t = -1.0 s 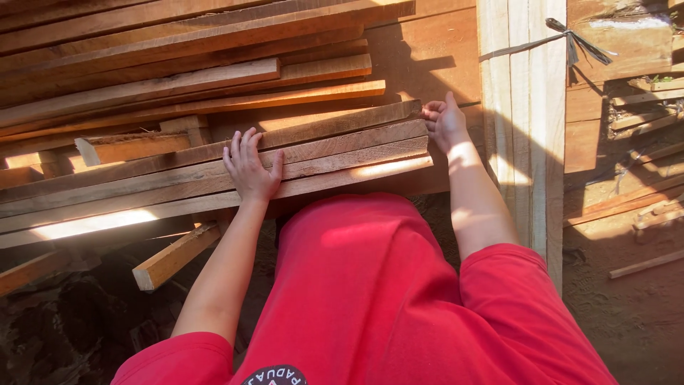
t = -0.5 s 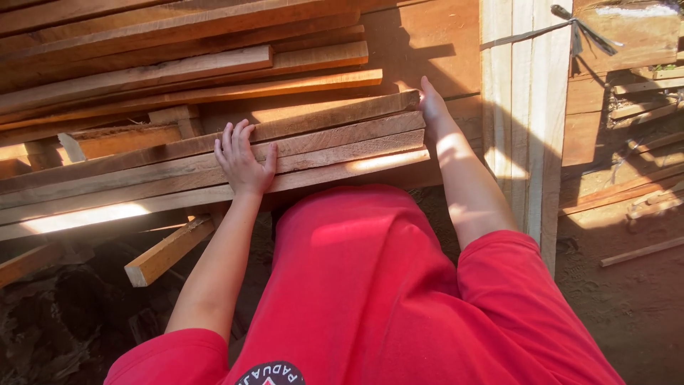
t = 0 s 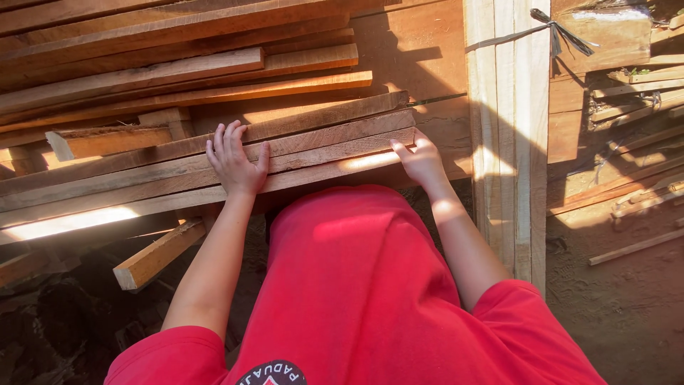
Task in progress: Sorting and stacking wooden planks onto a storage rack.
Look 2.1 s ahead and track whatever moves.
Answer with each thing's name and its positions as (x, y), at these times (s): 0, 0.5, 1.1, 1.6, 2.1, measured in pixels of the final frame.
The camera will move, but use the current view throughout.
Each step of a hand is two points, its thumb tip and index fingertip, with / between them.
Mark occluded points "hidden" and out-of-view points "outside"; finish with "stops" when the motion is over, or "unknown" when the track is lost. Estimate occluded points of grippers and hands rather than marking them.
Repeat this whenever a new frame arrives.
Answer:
right hand: (387, 143)/(403, 130) (396, 136)/(404, 134) (411, 64)/(398, 87) (407, 68)/(388, 90) (421, 122)/(403, 128)

